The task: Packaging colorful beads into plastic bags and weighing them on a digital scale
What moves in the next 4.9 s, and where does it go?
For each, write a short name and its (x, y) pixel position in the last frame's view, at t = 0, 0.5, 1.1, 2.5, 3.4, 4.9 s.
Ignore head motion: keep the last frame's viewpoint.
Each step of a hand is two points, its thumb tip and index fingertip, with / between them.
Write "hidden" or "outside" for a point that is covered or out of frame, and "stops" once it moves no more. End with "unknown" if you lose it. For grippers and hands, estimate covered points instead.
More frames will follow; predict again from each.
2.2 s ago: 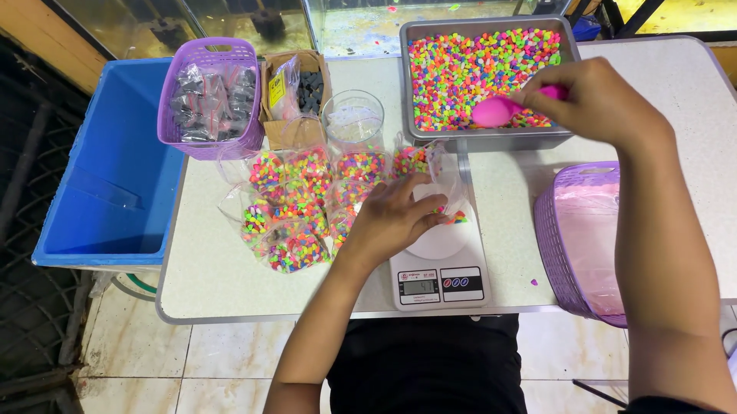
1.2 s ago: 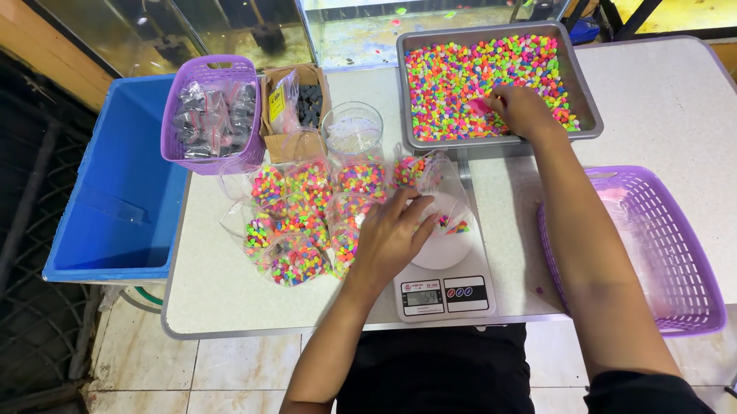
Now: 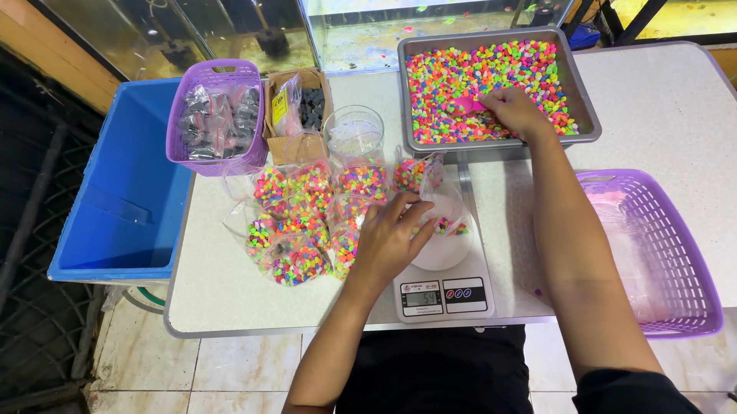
pink plastic scoop: (471, 105) (463, 121) (453, 196) (497, 110) (466, 106) (468, 113)
left hand: (436, 219)/(432, 205) (435, 219)/(431, 204) (438, 215)/(429, 202) (202, 308)/(234, 297) (197, 210)/(209, 219) (228, 196)/(250, 194)
right hand: (485, 99)/(483, 109) (474, 105)/(477, 122) (463, 183)/(465, 187) (511, 97)/(535, 115) (471, 104)/(470, 106) (478, 102)/(505, 120)

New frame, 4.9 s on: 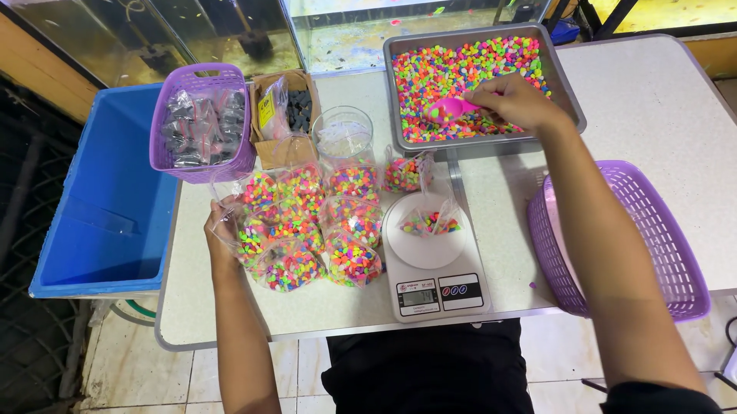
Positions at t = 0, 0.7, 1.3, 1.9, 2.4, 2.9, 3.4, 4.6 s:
pink plastic scoop: (455, 108) (449, 179) (435, 205) (429, 214) (429, 213) (432, 195) (469, 125) (431, 119)
right hand: (464, 98)/(492, 114) (458, 164)/(468, 178) (440, 191)/(447, 194) (439, 209)/(439, 208) (440, 210)/(442, 212) (458, 194)/(446, 197) (481, 109)/(508, 128) (441, 116)/(444, 129)

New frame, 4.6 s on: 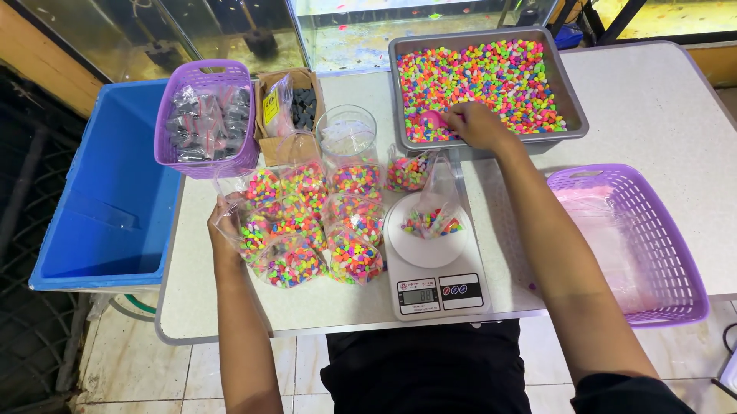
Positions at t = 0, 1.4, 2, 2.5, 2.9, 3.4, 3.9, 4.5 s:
pink plastic scoop: (436, 120) (466, 145) (451, 179) (437, 199) (469, 149) (549, 86) (525, 114) (477, 114)
right hand: (446, 117)/(449, 130) (478, 128)/(470, 137) (457, 160)/(469, 179) (442, 177)/(460, 194) (484, 131)/(503, 149) (560, 82)/(570, 89) (532, 118)/(527, 116) (490, 110)/(490, 123)

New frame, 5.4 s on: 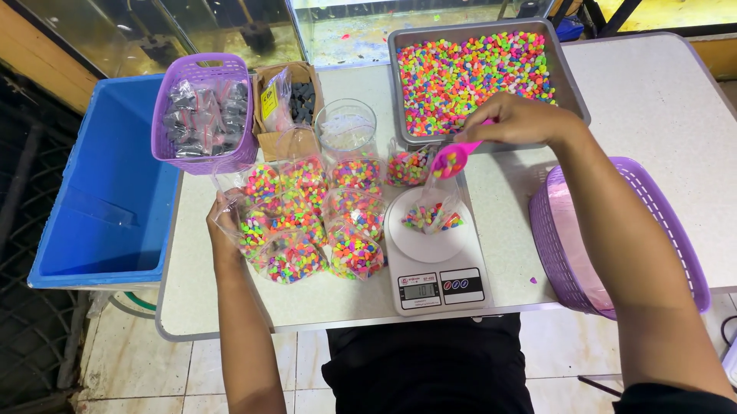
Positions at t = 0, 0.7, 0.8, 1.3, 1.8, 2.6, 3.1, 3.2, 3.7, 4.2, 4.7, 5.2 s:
pink plastic scoop: (456, 155) (445, 169) (446, 170) (455, 184) (478, 89) (426, 111) (430, 104) (433, 101) (444, 91) (463, 160) (454, 182) (462, 166)
right hand: (462, 136)/(454, 146) (446, 153)/(446, 162) (449, 156)/(451, 164) (457, 180)/(461, 174) (494, 71)/(514, 92) (437, 105)/(441, 119) (446, 98)/(445, 108) (446, 94)/(445, 104) (459, 83)/(459, 98) (473, 136)/(470, 152) (458, 170)/(460, 174) (474, 157)/(502, 163)

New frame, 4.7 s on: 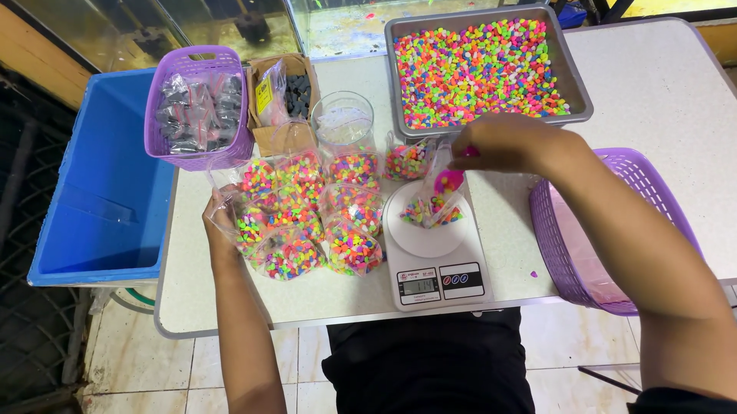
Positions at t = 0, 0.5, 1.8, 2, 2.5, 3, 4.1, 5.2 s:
pink plastic scoop: (453, 176) (460, 159) (435, 93) (426, 98) (424, 102) (428, 104) (461, 142) (453, 176)
right hand: (456, 164)/(459, 167) (472, 150)/(501, 156) (440, 86)/(445, 99) (441, 91)/(442, 104) (425, 101)/(427, 108) (438, 97)/(438, 112) (472, 126)/(480, 141) (457, 160)/(461, 167)

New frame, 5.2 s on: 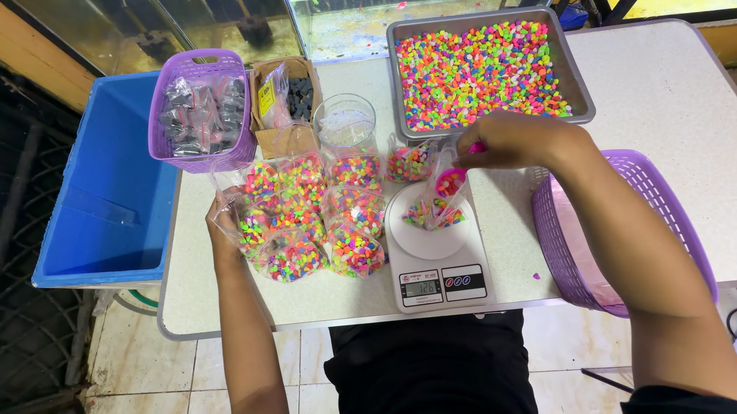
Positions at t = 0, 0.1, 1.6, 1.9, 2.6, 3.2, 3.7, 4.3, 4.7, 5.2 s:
pink plastic scoop: (455, 177) (454, 178) (466, 85) (460, 95) (457, 107) (456, 90) (464, 152) (460, 164) (447, 172) (449, 168)
right hand: (458, 162)/(462, 168) (457, 162)/(459, 167) (473, 81)/(478, 89) (471, 89)/(470, 100) (472, 101)/(468, 114) (470, 84)/(483, 103) (478, 128)/(487, 145) (470, 144)/(498, 151) (454, 160)/(482, 166) (457, 160)/(487, 167)

